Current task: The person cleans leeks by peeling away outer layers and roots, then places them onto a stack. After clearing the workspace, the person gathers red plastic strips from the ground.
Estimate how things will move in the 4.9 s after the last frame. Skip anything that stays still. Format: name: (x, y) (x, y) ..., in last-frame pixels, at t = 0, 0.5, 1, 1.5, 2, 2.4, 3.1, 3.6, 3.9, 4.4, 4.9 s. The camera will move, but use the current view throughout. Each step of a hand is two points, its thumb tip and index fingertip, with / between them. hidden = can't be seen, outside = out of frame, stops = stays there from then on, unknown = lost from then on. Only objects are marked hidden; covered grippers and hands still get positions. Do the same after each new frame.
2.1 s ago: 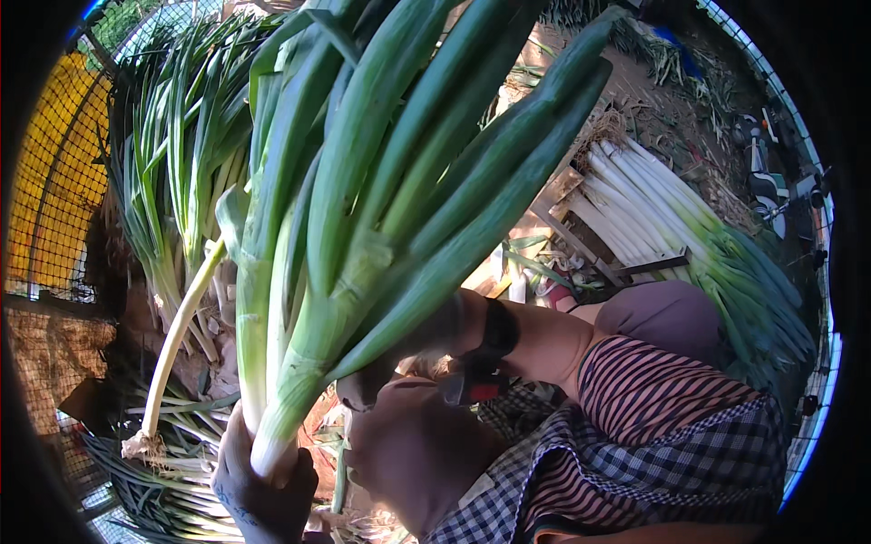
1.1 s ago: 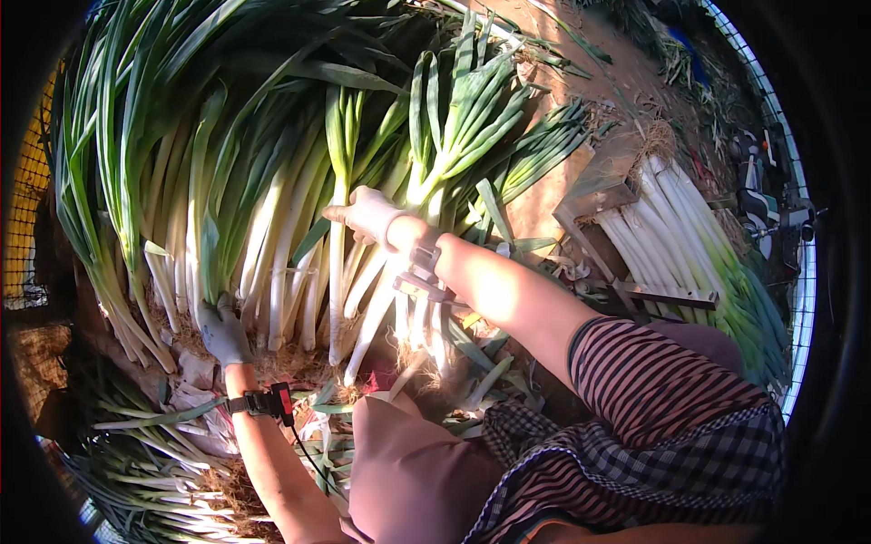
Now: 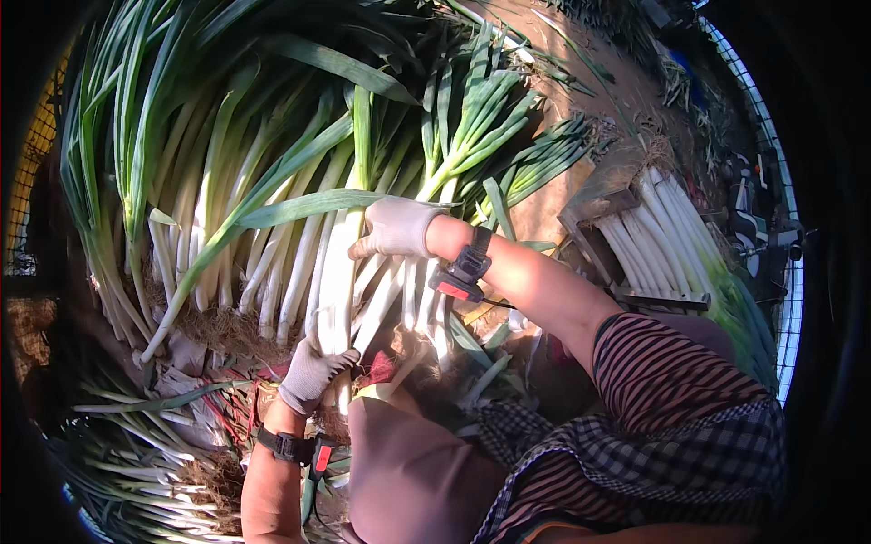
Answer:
long leek with roots: (351, 226) (402, 229) (353, 129) hidden (745, 350) (695, 383) (629, 428) (703, 406) hidden hidden (756, 241)
long leek with roots: (333, 245) (383, 225) (318, 168) hidden (543, 520) (566, 524) (559, 442) (619, 432) (797, 129) (831, 256) (753, 249)
left hand: (354, 350)/(345, 327) (370, 386)/(357, 359) outside unknown
right hand: (363, 244)/(364, 220) (367, 274)/(365, 273) (352, 157)/(337, 117) unknown

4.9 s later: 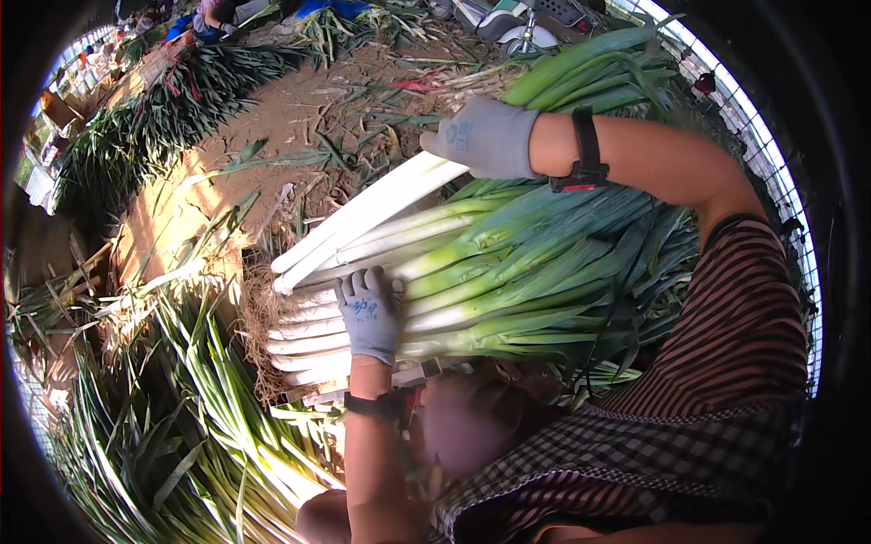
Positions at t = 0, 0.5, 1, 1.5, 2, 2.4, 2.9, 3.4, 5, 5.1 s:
long leek with roots: (422, 169) (407, 224) (389, 232) (330, 473) hidden hidden hidden hidden hidden hidden
long leek with roots: (433, 180) (415, 236) (394, 241) (335, 477) hidden hidden hidden hidden hidden hidden
thick leek with roots: hidden hidden hidden hidden (269, 507) (278, 502) (282, 470) (295, 461) (218, 525) (204, 523)
left hand: (397, 283)/(381, 270) (401, 287)/(386, 270) (306, 338)/(288, 309) outside (319, 540)/(304, 543) (317, 528)/(314, 534) outside (300, 534)/(297, 531) outside outside
right hand: (467, 155)/(441, 133) (440, 263)/(429, 230) (425, 245)/(441, 211) outside/(460, 538) (319, 525)/(311, 509) (273, 501)/(269, 503) (278, 479)/(277, 476) (290, 466)/(290, 466) (221, 532)/(211, 533) (212, 537)/(199, 533)

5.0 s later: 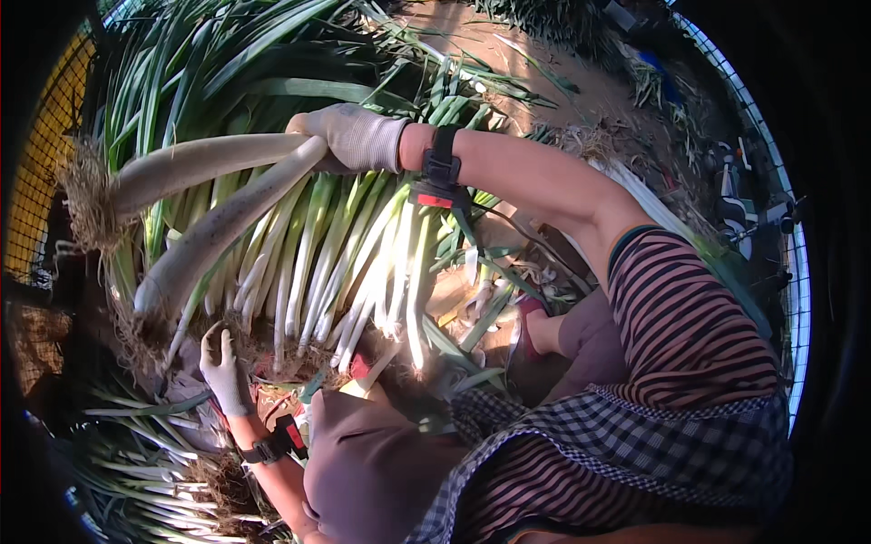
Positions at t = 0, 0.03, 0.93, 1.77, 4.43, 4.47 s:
thick leek with roots: (293, 166) (294, 142) (669, 148) (504, 234) (734, 244) (734, 243)
slender leek with roots: (265, 148) (270, 117) outside (516, 172) (729, 233) (729, 232)
left hand: (223, 330)/(219, 321) (218, 334)/(214, 323) (549, 310)/(523, 249) (551, 305)/(533, 298) (599, 179)/(609, 177) (598, 178)/(606, 176)
right hand: (315, 163)/(301, 148) (310, 146)/(302, 126) unknown

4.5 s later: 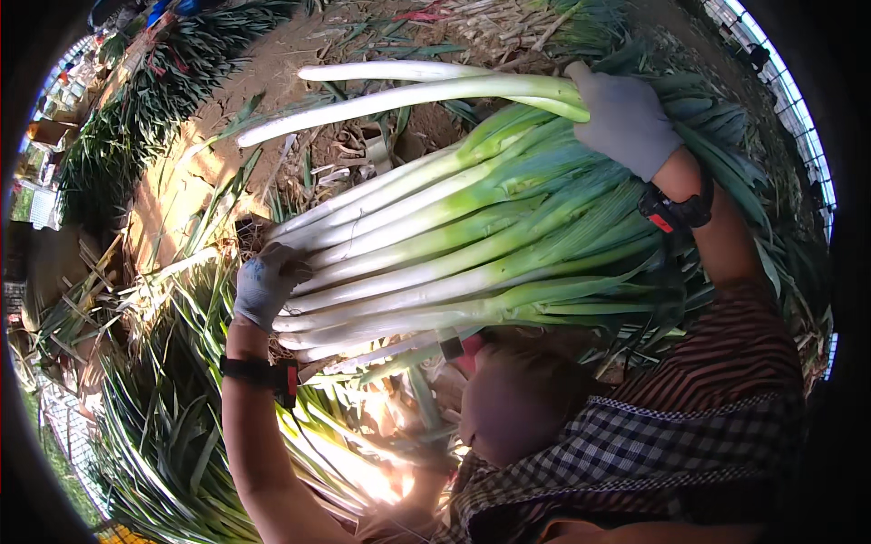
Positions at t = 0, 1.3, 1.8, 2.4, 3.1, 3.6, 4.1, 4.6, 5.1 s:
thick leek with roots: (490, 87) (489, 311) (481, 292) stops
slender leek with roots: (470, 72) (460, 275) (451, 270) stops
left hand: (301, 270)/(303, 253) (368, 228)/(357, 228) (378, 220)/(367, 222) (373, 217)/(360, 199) (374, 223)/(369, 208) (368, 229)/(340, 197) (377, 223)/(354, 212) (371, 220)/(349, 199) (385, 221)/(367, 217)
right hand: (587, 116)/(581, 84) (563, 288)/(542, 228) (488, 171)/(487, 138) (476, 189)/(490, 166) (445, 182)/(444, 165) (432, 190)/(436, 171) (421, 196)/(426, 174) (441, 192)/(450, 163) (432, 196)/(441, 175)

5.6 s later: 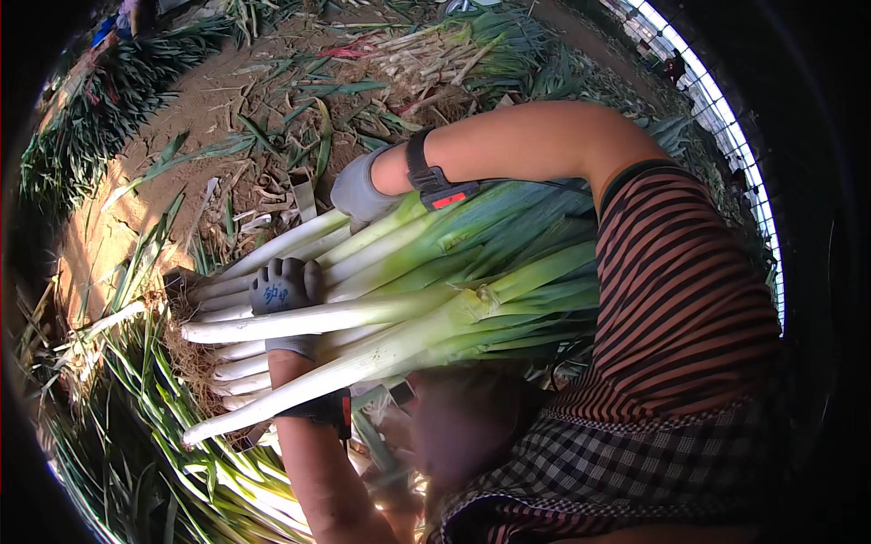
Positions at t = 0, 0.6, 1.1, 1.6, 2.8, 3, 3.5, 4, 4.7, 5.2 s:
thick leek with roots: (415, 337) (415, 337) (415, 337) (415, 337) (414, 325) (401, 234) (357, 127) (368, 177) (357, 175) (363, 171)
slender leek with roots: (381, 309) (392, 302) (418, 140) (384, 181) (368, 209) stops
left hand: (313, 268)/(300, 269) (302, 255)/(289, 257) (309, 252)/(294, 256) (304, 260)/(289, 264) (300, 264)/(281, 259) (306, 260)/(285, 255) (304, 264)/(285, 257) (308, 259)/(283, 252) stops
right hand: (357, 232)/(360, 209) (456, 304)/(441, 287) (458, 151)/(445, 131) (403, 186)/(403, 171) (461, 323)/(439, 287) (472, 222)/(447, 179) (408, 125)/(374, 102) (411, 182)/(396, 144) (391, 179)/(393, 147) (401, 174)/(385, 160)

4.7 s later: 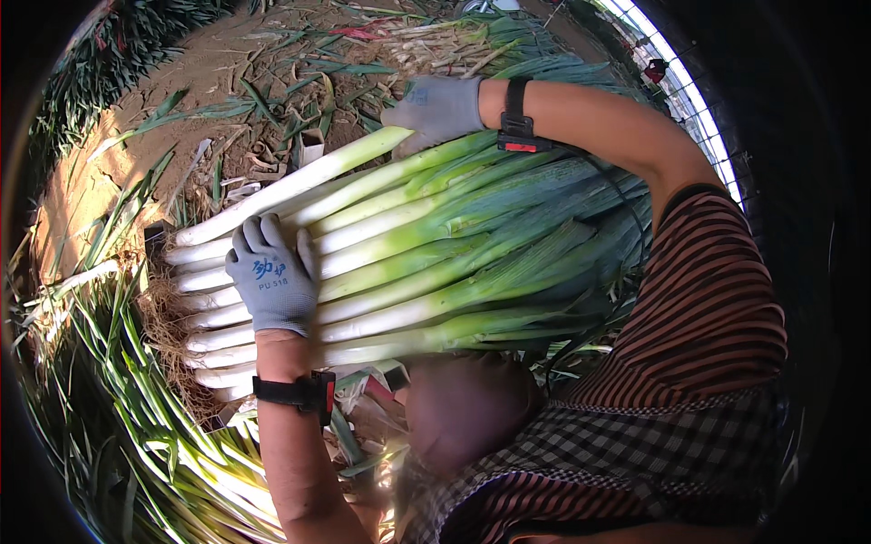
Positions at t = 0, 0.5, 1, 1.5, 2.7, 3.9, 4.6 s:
thick leek with roots: (381, 141) (390, 139) (350, 167) (337, 175) (335, 176) (353, 142) (399, 185)
left hand: (301, 231)/(273, 218) (305, 229)/(275, 214) (302, 232)/(266, 213) (221, 218)/(213, 207) (62, 305)/(56, 327) (236, 211)/(234, 207) (257, 444)/(204, 424)
right hand: (403, 157)/(408, 126) (415, 154)/(399, 138) (357, 181)/(373, 160) (344, 182)/(365, 173) (353, 185)/(369, 168) (380, 151)/(368, 127) (458, 105)/(450, 87)

